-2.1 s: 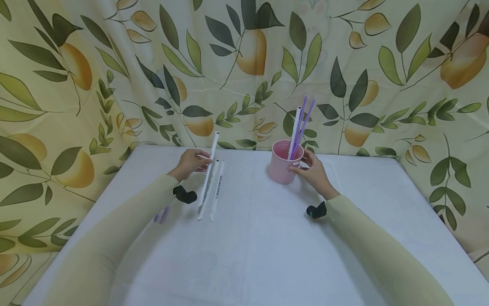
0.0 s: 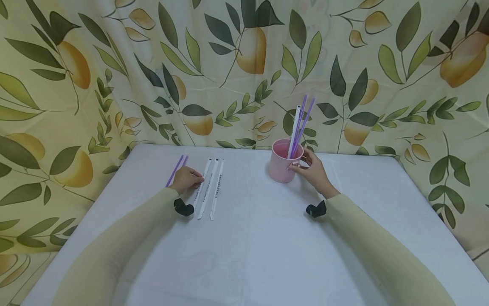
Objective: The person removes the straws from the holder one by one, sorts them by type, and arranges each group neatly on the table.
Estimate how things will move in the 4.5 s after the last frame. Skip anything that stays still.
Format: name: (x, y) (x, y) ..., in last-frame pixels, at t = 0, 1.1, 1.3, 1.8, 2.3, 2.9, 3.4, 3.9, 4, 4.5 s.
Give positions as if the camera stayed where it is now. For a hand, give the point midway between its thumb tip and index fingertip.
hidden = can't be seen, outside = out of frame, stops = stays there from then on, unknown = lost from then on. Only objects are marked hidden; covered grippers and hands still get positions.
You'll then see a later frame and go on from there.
left hand: (211, 179) (209, 163) (212, 159) (223, 154) (241, 148) (263, 138) (274, 130) (286, 125) (288, 124) (298, 126)

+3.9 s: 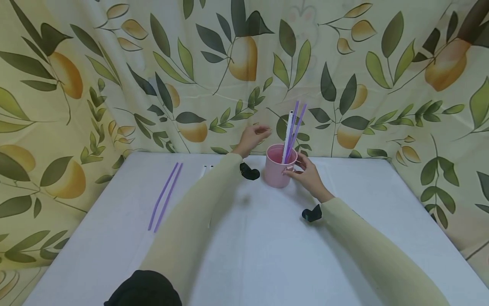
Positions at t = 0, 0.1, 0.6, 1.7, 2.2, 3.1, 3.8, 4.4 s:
white paper-wrapped straw: (287, 140) (287, 140) (287, 140) (285, 142) (284, 142) (277, 141) (268, 135) (262, 125)
left hand: (279, 130) (281, 129) (291, 130) (293, 132) (294, 135) (287, 135) (277, 129) (271, 116)

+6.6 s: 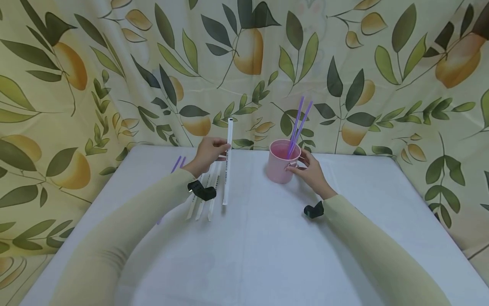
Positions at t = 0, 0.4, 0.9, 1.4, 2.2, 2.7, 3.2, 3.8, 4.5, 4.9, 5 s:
white paper-wrapped straw: (228, 162) (227, 174) (228, 182) (229, 185) (227, 187) (226, 189) (225, 196) stops
left hand: (239, 144) (239, 157) (238, 166) (238, 170) (236, 173) (235, 173) (235, 169) (239, 155) (263, 134) (282, 125) (285, 125)

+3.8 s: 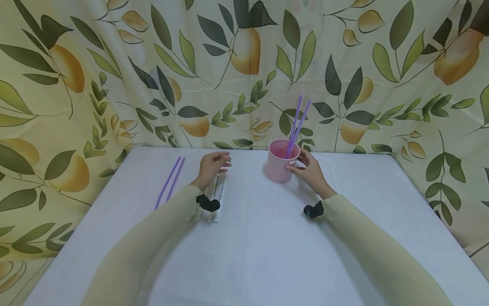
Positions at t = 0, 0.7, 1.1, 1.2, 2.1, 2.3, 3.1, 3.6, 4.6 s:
purple plastic straw: (294, 128) (294, 128) (294, 128) (294, 128) (292, 128) (292, 128) (286, 127) (274, 127) (261, 119)
left hand: (238, 156) (262, 134) (280, 125) (283, 125) (298, 129) (299, 128) (297, 131) (287, 130) (275, 119)

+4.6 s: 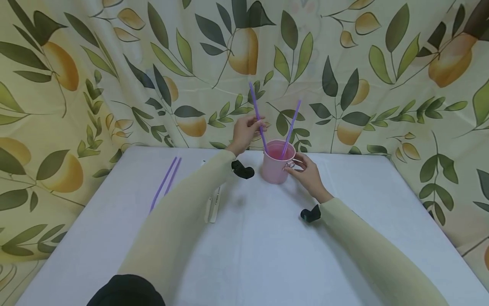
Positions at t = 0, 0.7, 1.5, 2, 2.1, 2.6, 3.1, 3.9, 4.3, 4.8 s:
purple plastic straw: (258, 119) (237, 113) (218, 147) (198, 164) (193, 168) (171, 174) (150, 174) (146, 184) (147, 189) (149, 188)
left hand: (272, 119) (247, 108) (229, 138) (210, 153) (206, 156) (185, 163) (165, 163) (160, 173) (163, 177) (163, 178)

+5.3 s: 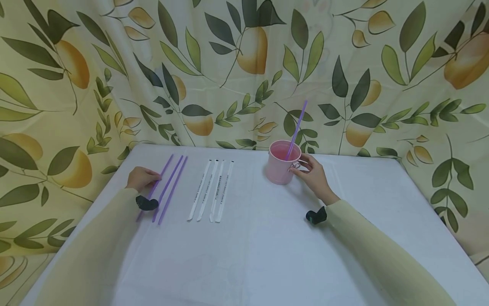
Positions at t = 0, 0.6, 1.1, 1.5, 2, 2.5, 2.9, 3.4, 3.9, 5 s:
left hand: (169, 177) (164, 170) (173, 153) (192, 143) (225, 134) (258, 124) (287, 123) (303, 126) (305, 129) (311, 138)

